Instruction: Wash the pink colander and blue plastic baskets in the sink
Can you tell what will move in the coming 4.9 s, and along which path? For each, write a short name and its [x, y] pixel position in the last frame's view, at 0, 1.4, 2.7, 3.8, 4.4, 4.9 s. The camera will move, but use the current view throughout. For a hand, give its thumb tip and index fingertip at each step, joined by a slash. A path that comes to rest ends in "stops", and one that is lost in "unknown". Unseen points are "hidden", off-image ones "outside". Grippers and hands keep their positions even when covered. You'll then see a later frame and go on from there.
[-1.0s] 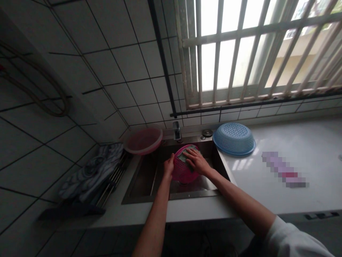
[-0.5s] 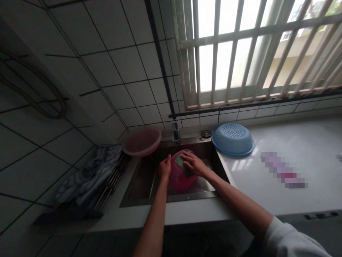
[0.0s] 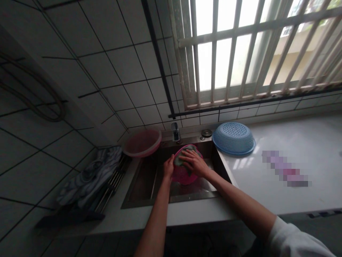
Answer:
right hand: [185, 164]/[180, 157] [188, 160]/[184, 154] [189, 158]/[185, 152] [189, 158]/[186, 152] [184, 164]/[180, 157] [181, 171]/[174, 168]

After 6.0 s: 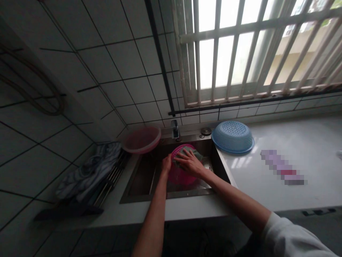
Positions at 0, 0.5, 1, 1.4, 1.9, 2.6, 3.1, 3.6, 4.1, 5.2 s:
green dishcloth: [185, 153] [185, 154] [187, 151] [188, 155] [179, 164] [180, 159] [181, 162] [181, 158] [189, 151] [185, 153]
left hand: [171, 153]/[174, 158] [174, 151]/[176, 160] [176, 152]/[178, 159] [175, 153]/[178, 160] [169, 155]/[173, 154] [173, 152]/[176, 159] [175, 153]/[177, 158] [167, 156]/[168, 150] [173, 151]/[176, 160] [171, 151]/[174, 159]
right hand: [180, 167]/[173, 161] [185, 161]/[179, 155] [185, 160]/[180, 153] [187, 157]/[185, 148] [183, 161]/[180, 153] [182, 165]/[175, 159] [180, 169]/[173, 163] [185, 157]/[182, 151] [192, 150]/[188, 146] [182, 164]/[176, 159]

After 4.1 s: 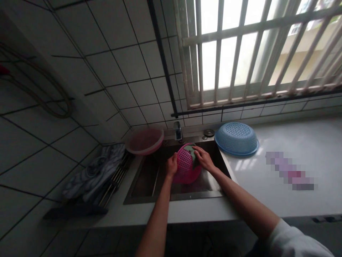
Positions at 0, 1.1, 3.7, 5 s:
pink plastic colander: [188, 164] [190, 164] [182, 160] [135, 123]
left hand: [176, 152]/[178, 161] [174, 152]/[177, 160] [164, 155]/[171, 158] [149, 139]/[144, 140]
right hand: [194, 152]/[191, 147] [185, 165]/[179, 160] [190, 157]/[185, 149] [197, 153]/[197, 158]

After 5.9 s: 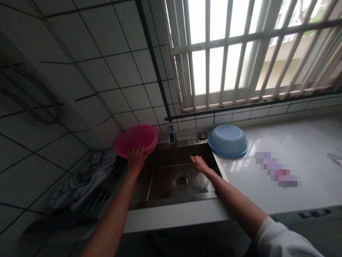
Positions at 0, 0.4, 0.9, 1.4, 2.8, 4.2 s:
green dishcloth: hidden [202, 152] [219, 141] [240, 127] [195, 156] [195, 156]
blue perforated plastic basket: [228, 138] [228, 138] [229, 139] [237, 120] [178, 164] [178, 168]
left hand: [150, 153]/[145, 148] [169, 159]/[169, 154] [169, 165]/[171, 164] [168, 164]/[170, 164] [170, 139]/[171, 129] [166, 160]/[170, 161]
right hand: [191, 158]/[192, 164] [200, 155]/[202, 150] [218, 151]/[219, 151] [236, 129]/[241, 126] [193, 158]/[193, 157] [191, 159]/[192, 157]

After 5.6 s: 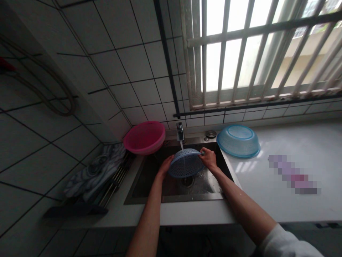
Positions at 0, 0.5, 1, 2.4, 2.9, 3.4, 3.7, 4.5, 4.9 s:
green dishcloth: [203, 153] [203, 152] [203, 152] [202, 154] [201, 154] [202, 154] [201, 154] [199, 157] [195, 159]
blue perforated plastic basket: [186, 163] [187, 162] [187, 162] [186, 165] [186, 166] [187, 166] [187, 166] [189, 173] [184, 169]
right hand: [199, 155]/[200, 154] [200, 154]/[201, 153] [200, 154]/[201, 153] [198, 156]/[199, 155] [199, 156]/[199, 154] [199, 156]/[199, 154] [199, 156]/[199, 154] [195, 160]/[196, 159] [191, 164]/[191, 161]

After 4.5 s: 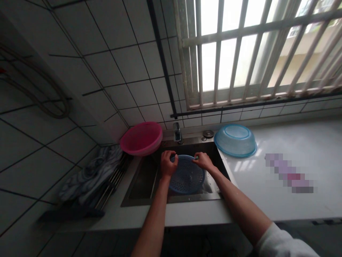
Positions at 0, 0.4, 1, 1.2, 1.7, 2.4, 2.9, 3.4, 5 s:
green dishcloth: [196, 158] [192, 160] [193, 156] [194, 155] [195, 151] [204, 151] [198, 148] [199, 153] [180, 156]
blue perforated plastic basket: [186, 174] [182, 170] [177, 172] [179, 168] [181, 167] [185, 167] [189, 168] [189, 169] [189, 165]
left hand: [176, 156]/[176, 153] [181, 153]/[181, 158] [174, 169]/[177, 161] [174, 171]/[179, 164] [176, 168]/[179, 165] [180, 153]/[182, 158] [182, 155]/[184, 158] [182, 155]/[184, 159] [179, 157]/[181, 156]

